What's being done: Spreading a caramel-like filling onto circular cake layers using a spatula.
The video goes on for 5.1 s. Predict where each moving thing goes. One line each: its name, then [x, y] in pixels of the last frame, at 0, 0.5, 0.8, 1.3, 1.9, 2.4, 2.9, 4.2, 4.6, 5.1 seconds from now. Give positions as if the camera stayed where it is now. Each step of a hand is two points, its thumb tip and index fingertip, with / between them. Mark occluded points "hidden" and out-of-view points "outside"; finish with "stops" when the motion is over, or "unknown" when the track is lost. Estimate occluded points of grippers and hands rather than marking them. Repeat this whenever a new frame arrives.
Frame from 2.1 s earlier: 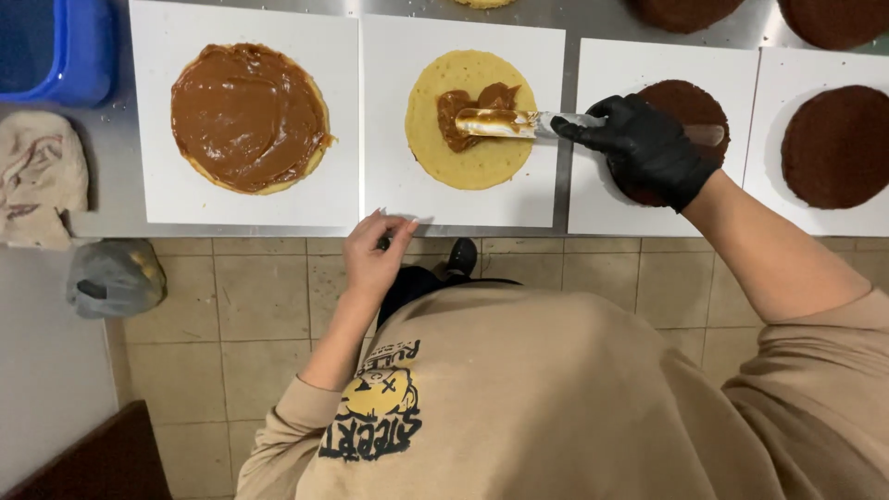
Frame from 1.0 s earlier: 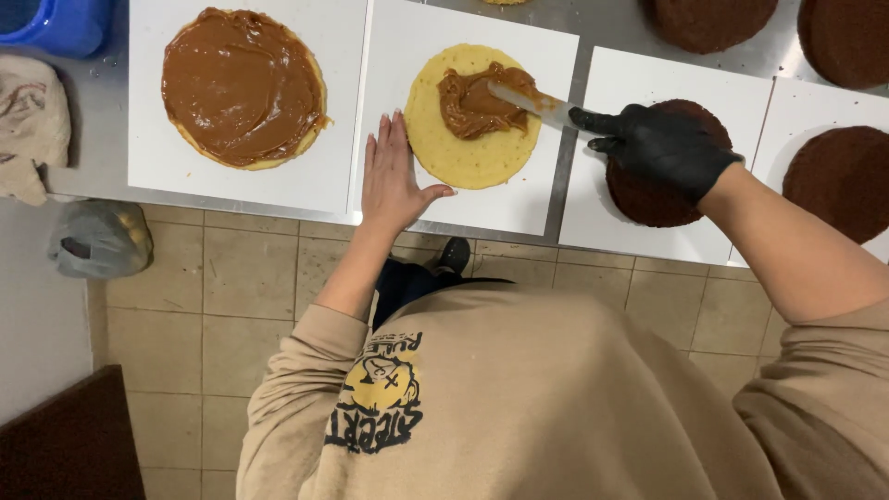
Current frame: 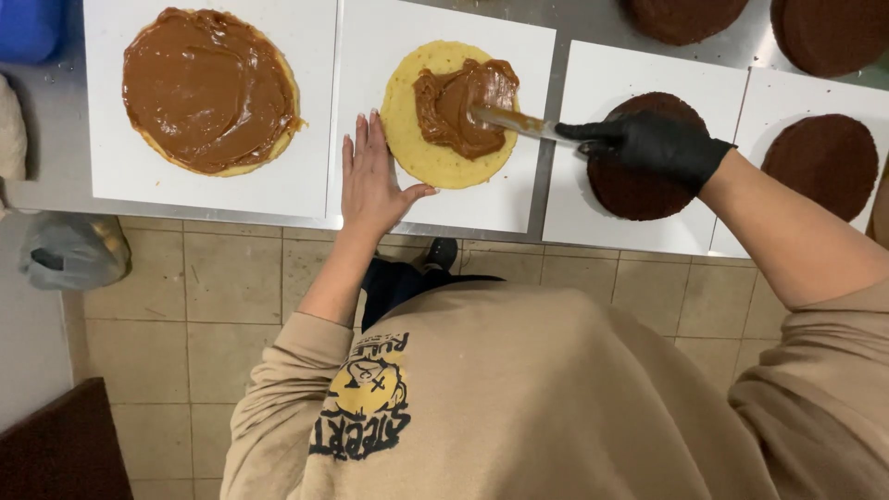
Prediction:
long metal spatula with wooden handle: [581, 137] [605, 115] [579, 181] [583, 142] [505, 147] [519, 167] [519, 187] [539, 213] [459, 215] [541, 152]
right hand: [594, 150]/[563, 128] [612, 136]/[584, 126] [581, 185]/[564, 169] [580, 177]/[583, 145] [502, 171]/[504, 133] [530, 190]/[521, 155] [517, 192]/[534, 201] [546, 241]/[538, 199] [467, 244]/[465, 207] [545, 186]/[539, 147]

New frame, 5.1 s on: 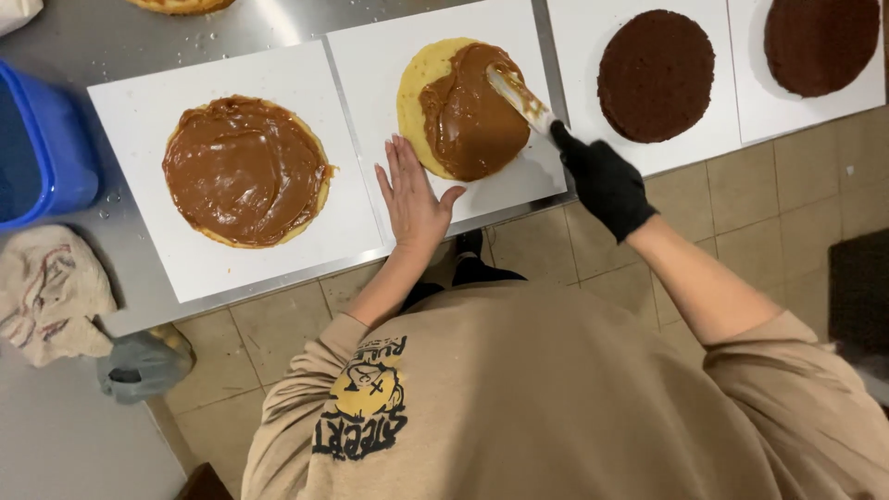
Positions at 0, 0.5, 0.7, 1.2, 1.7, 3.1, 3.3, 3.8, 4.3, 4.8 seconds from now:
long metal spatula with wooden handle: [560, 135] [491, 166] [508, 180] [545, 138] [523, 122] [530, 126] [515, 128] [504, 132] [466, 164] [541, 142]
right hand: [572, 164]/[556, 130] [505, 187]/[490, 157] [527, 199]/[502, 171] [572, 131]/[522, 139] [554, 145]/[506, 121] [557, 152]/[508, 116] [531, 156]/[503, 112] [499, 161]/[505, 121] [482, 198]/[465, 153] [558, 171]/[543, 134]

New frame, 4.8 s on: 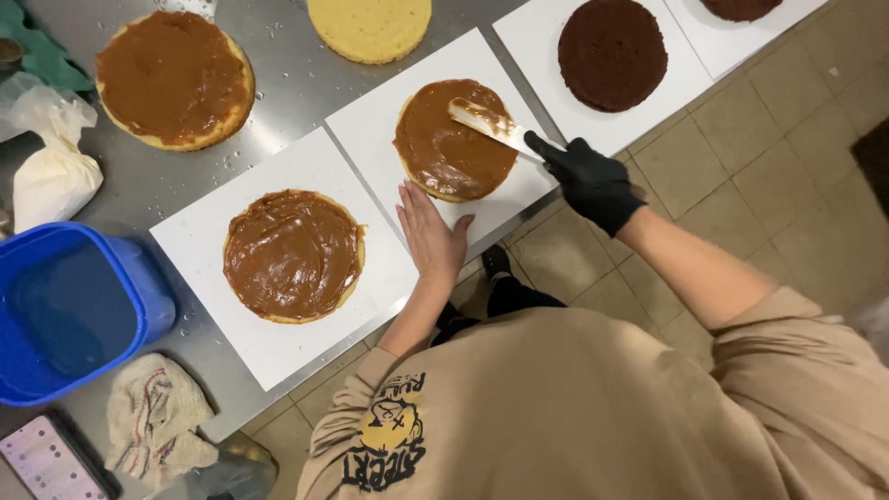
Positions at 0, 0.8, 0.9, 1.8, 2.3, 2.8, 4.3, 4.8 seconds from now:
long metal spatula with wooden handle: [538, 147] [520, 65] [474, 66] [171, 283] [204, 276] [370, 39] [466, 28] outside
left hand: [469, 216]/[409, 183] [484, 230]/[411, 200] [478, 244]/[416, 217] [301, 418]/[274, 410] [307, 397]/[286, 381] [360, 297]/[345, 281] [399, 80]/[315, 24] [398, 76]/[310, 26]
right hand: [561, 168]/[538, 140] [529, 78]/[507, 61] [489, 76]/[466, 61] [148, 300]/[138, 303] [193, 279]/[211, 275] [373, 47]/[369, 45] [474, 44]/[445, 21] [483, 3]/outside

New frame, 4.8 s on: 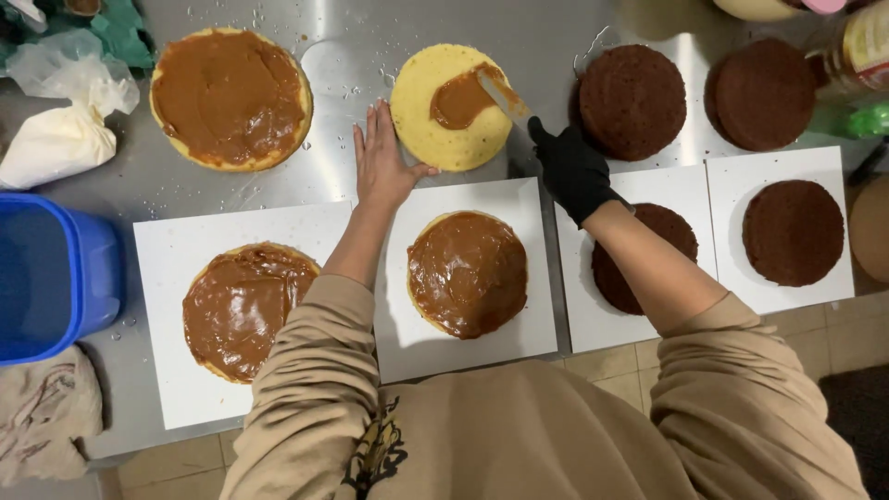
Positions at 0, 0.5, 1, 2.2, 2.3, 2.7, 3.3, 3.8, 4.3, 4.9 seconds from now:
long metal spatula with wooden handle: [545, 139] [563, 185] [523, 158] [557, 189] [594, 190] [792, 281] outside outside outside outside
left hand: [437, 174]/[378, 100] [438, 174]/[378, 101] [437, 178]/[380, 104] [443, 174]/[388, 95] [445, 170]/[391, 92] [471, 153]/[432, 73] [830, 286]/[855, 194] outside outside outside
right hand: [540, 150]/[534, 122] [568, 200]/[554, 169] [533, 174]/[505, 156] [563, 203]/[536, 174] [593, 209]/[573, 176] [784, 301]/[797, 266] outside outside outside outside

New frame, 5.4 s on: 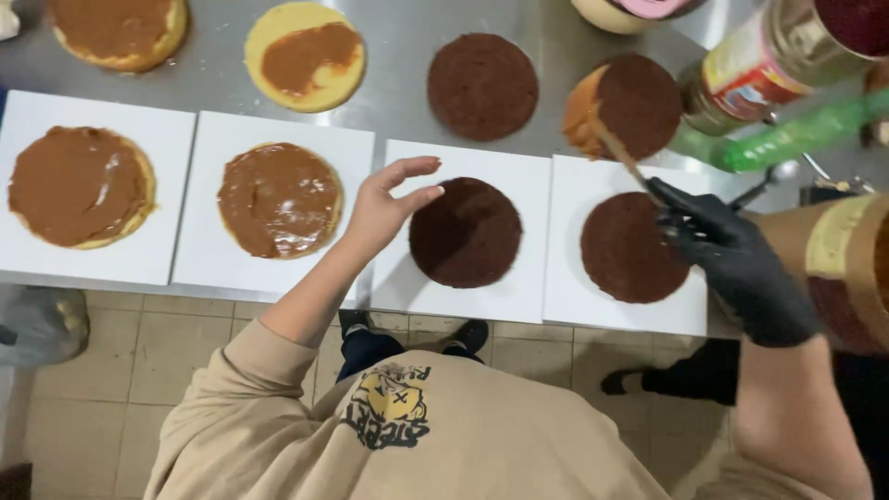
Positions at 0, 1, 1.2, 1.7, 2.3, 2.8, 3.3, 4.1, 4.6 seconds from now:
long metal spatula with wooden handle: [667, 206] [414, 126] [414, 127] [382, 147] [365, 150] [378, 85] [371, 93] [325, 124] [330, 83]
left hand: [438, 197]/[437, 168] [304, 136]/[262, 56] [312, 141]/[268, 63] [322, 134]/[267, 59] [314, 131]/[265, 52] stops
right hand: [670, 244]/[658, 197] [408, 130]/[413, 117] [409, 144]/[404, 118] [380, 164]/[377, 143] [373, 167]/[362, 142] [368, 88]/[382, 75] [364, 104]/[369, 82] [329, 141]/[318, 107] [328, 97]/[319, 64]

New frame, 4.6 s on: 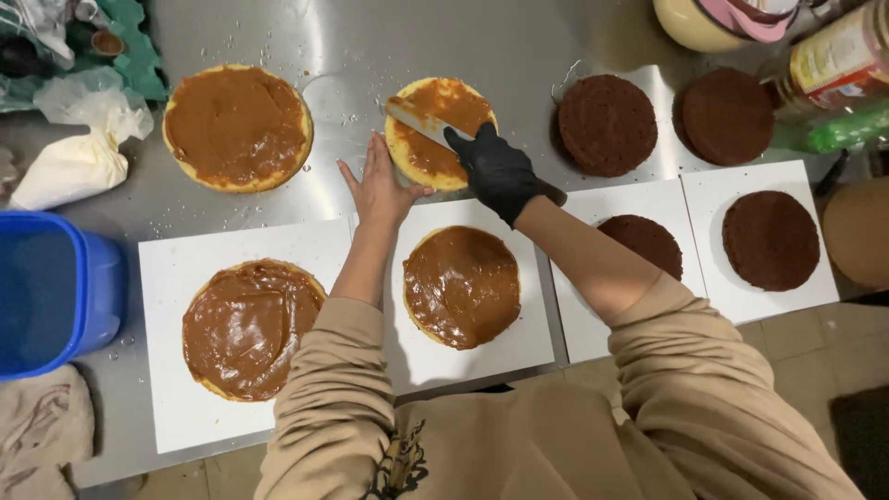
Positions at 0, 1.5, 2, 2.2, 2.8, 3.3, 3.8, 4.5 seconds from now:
long metal spatula with wooden handle: [467, 146] [481, 159] [440, 160] [437, 178] [551, 181] [544, 204] [529, 177] [479, 192]
right hand: [468, 159]/[451, 129] [469, 169]/[474, 147] [430, 174]/[437, 144] [433, 194]/[436, 157] [542, 193]/[542, 163] [546, 216]/[538, 198] [523, 188]/[518, 169] [481, 207]/[470, 179]

